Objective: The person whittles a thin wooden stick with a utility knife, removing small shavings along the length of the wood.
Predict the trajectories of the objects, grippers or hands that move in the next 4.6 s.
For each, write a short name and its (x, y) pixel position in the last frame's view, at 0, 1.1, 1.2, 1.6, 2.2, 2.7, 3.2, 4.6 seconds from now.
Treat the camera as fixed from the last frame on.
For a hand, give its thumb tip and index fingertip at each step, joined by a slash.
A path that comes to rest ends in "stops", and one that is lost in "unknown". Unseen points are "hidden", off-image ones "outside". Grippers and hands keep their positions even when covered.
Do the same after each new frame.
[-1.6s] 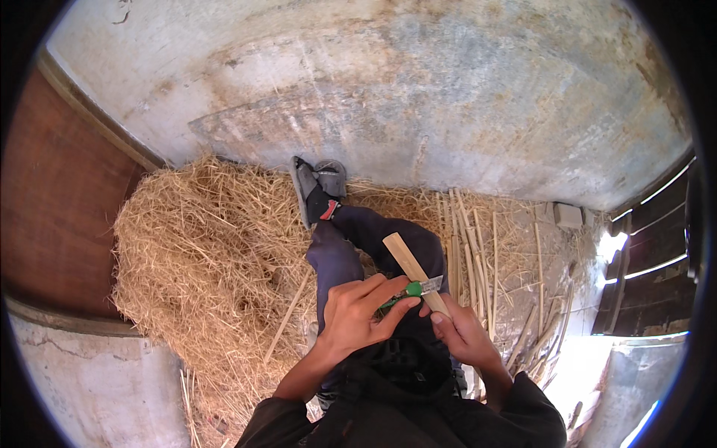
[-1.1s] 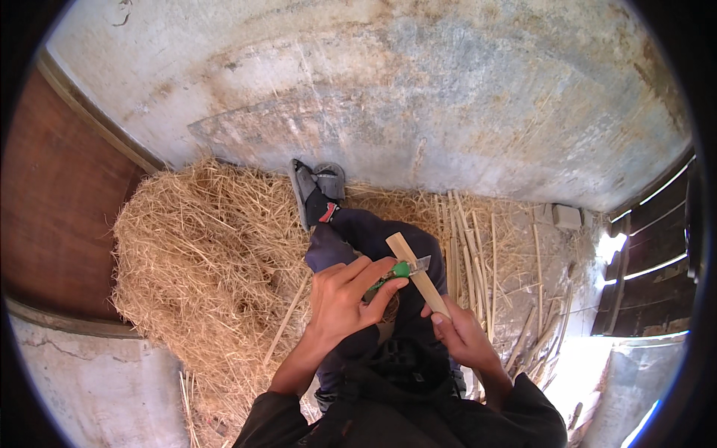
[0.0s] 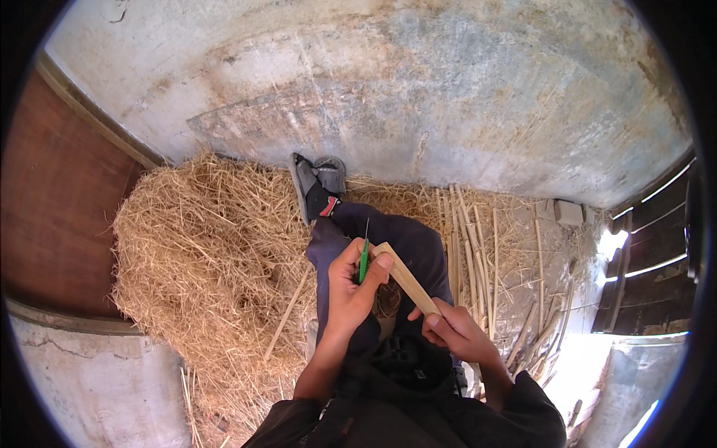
green utility knife: (364, 258) (359, 260) (359, 260) (361, 257) (333, 253) (245, 256) (277, 250) (449, 191)
thin flat wooden stick: (419, 295) (415, 290) (416, 290) (433, 282) (392, 272) (338, 274) (355, 238) (460, 179)
left hand: (389, 256)/(383, 265) (378, 254)/(395, 248) (378, 255)/(396, 245) (372, 264)/(384, 251) (352, 244)/(367, 231) (235, 231)/(250, 212) (286, 228)/(288, 209) (460, 200)/(457, 183)
right hand: (427, 318)/(413, 316) (431, 316)/(421, 298) (432, 317)/(423, 301) (439, 307)/(431, 291) (420, 327)/(424, 280) (435, 333)/(433, 322) (444, 331)/(442, 322) (476, 295)/(478, 272)

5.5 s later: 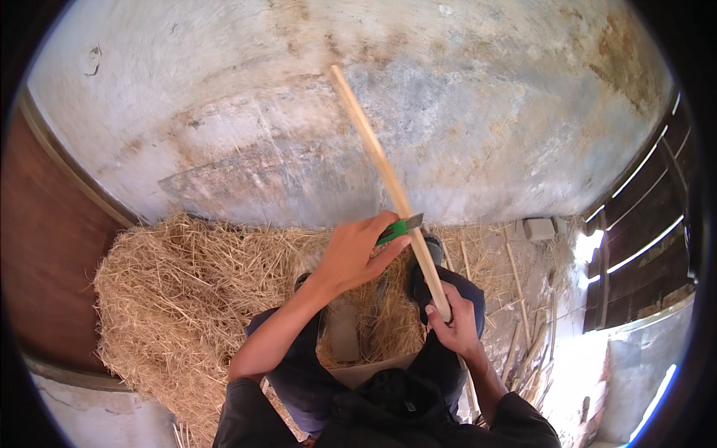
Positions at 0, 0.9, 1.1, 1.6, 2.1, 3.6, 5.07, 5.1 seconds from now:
green utility knife: (390, 234) (353, 234) (354, 226) (347, 242) (345, 245) (343, 242) (355, 247) (356, 247)
thin flat wooden stick: (399, 197) (368, 214) (365, 202) (369, 215) (364, 223) (369, 228) (376, 227) (377, 227)
left hand: (407, 238)/(398, 223) (376, 236)/(376, 226) (369, 228)/(363, 214) (359, 246)/(351, 226) (361, 251)/(353, 231) (359, 245)/(349, 230) (372, 251)/(362, 237) (372, 250)/(362, 236)
right hand: (429, 308)/(432, 281) (391, 249)/(366, 244) (392, 231)/(371, 241) (390, 245)/(371, 241) (384, 254)/(370, 246) (389, 258)/(374, 248) (396, 255)/(384, 242) (396, 255)/(384, 242)

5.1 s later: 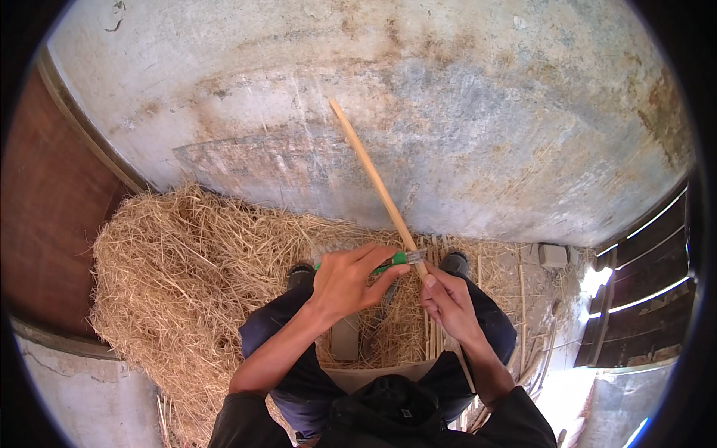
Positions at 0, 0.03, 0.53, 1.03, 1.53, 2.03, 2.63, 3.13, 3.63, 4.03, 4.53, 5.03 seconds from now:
green utility knife: (385, 263) (386, 263) (312, 204) (384, 261) (343, 213) (366, 239) (384, 257) (389, 253) (341, 211) (329, 210) (254, 178) (349, 247)
thin flat wooden stick: (409, 243) (409, 243) (390, 266) (409, 241) (393, 247) (430, 240) (411, 240) (416, 240) (397, 257) (393, 259) (370, 276) (431, 245)
left hand: (403, 270)/(395, 253) (403, 270)/(395, 252) (332, 203)/(325, 195) (398, 268)/(391, 249) (361, 219)/(354, 209) (379, 244)/(372, 235) (394, 267)/(390, 246) (397, 261)/(393, 243) (353, 214)/(346, 204) (344, 213)/(338, 202) (264, 174)/(262, 172) (365, 258)/(352, 249)
right hand: (426, 277)/(413, 259) (426, 277)/(413, 259) (409, 297)/(403, 276) (422, 282)/(416, 255) (414, 299)/(408, 269) (434, 269)/(434, 244) (420, 282)/(420, 255) (423, 280)/(423, 252) (408, 295)/(408, 268) (407, 298)/(404, 272) (392, 314)/(388, 288) (435, 270)/(421, 253)

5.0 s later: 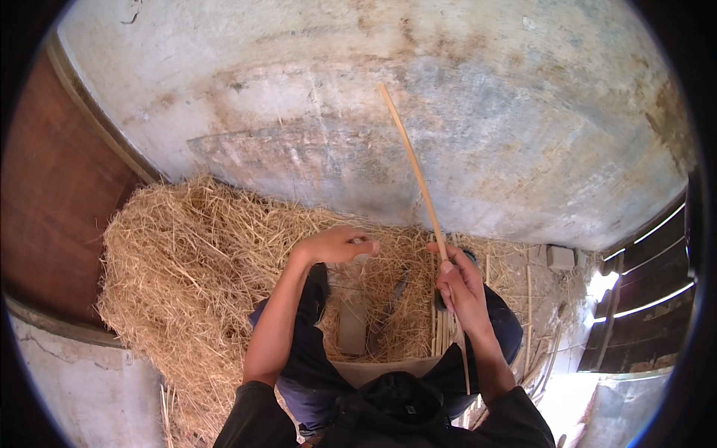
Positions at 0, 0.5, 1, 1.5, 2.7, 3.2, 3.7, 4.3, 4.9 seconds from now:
green utility knife: (358, 240) (350, 209) (348, 215) (368, 223) (330, 210) (373, 235) (384, 244) (384, 238) (348, 211)
thin flat wooden stick: (439, 237) (430, 246) (405, 263) (420, 245) (379, 243) (408, 225) (409, 224) (413, 225) (403, 240)
left hand: (374, 251)/(361, 242) (369, 206)/(368, 211) (378, 214)/(382, 215) (374, 225)/(371, 215) (363, 214)/(363, 204) (381, 243)/(372, 226) (394, 254)/(387, 233) (394, 248)/(387, 229) (362, 216)/(355, 203)
right hand: (443, 262)/(429, 246) (436, 268)/(421, 259) (415, 278)/(392, 277) (420, 219)/(398, 231) (396, 270)/(376, 261) (420, 252)/(400, 249) (421, 252)/(407, 244) (420, 254)/(412, 241) (413, 261)/(401, 252)

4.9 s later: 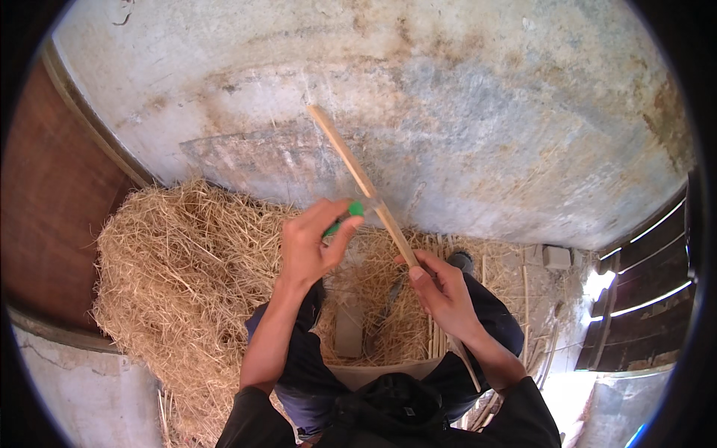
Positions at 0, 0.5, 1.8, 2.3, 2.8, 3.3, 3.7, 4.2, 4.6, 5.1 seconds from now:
green utility knife: (347, 215) (382, 245) (338, 200) (353, 218) (302, 176) (329, 186) (383, 233) (389, 244) (383, 234) (338, 191)
thin flat wooden stick: (403, 245) (409, 234) (401, 253) (404, 247) (395, 263) (422, 243) (426, 244) (416, 239) (416, 237) (404, 254)
left hand: (362, 221)/(354, 207) (391, 254)/(384, 235) (352, 202)/(344, 193) (366, 221)/(357, 207) (306, 170)/(299, 165) (336, 187)/(332, 185) (393, 240)/(387, 225) (397, 253)/(392, 235) (393, 245)/(386, 227) (356, 199)/(349, 185)
right hand: (413, 267)/(401, 257) (418, 263)/(404, 253) (409, 274)/(398, 265) (413, 269)/(400, 262) (404, 284)/(392, 277) (425, 259)/(415, 248) (431, 255)/(419, 247) (427, 255)/(407, 252) (425, 258)/(408, 250) (412, 275)/(401, 264)

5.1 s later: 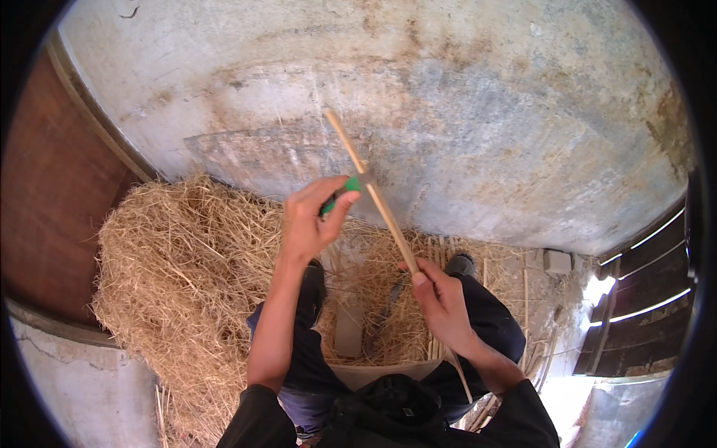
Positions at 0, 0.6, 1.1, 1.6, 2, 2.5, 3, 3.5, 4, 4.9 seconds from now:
green utility knife: (344, 190) (389, 239) (352, 200) (354, 208) (310, 175) (276, 168) (337, 206) (379, 230) (388, 236) (357, 202)
thin flat wooden stick: (408, 254) (414, 234) (409, 249) (408, 247) (399, 257) (400, 261) (427, 243) (424, 245) (422, 237) (416, 246)
left hand: (361, 198)/(355, 185) (394, 248)/(390, 230) (365, 205)/(357, 191) (366, 212)/(359, 200) (329, 182)/(322, 173) (283, 165)/(284, 165) (332, 172)/(353, 195) (389, 235)/(382, 225) (398, 244)/(391, 230) (369, 205)/(361, 192)
right hand: (416, 276)/(405, 265) (424, 263)/(415, 251) (416, 274)/(411, 260) (417, 275)/(416, 259) (412, 284)/(410, 268) (413, 292)/(408, 276) (437, 259)/(418, 250) (432, 259)/(414, 253) (433, 255)/(415, 255) (425, 270)/(415, 262)

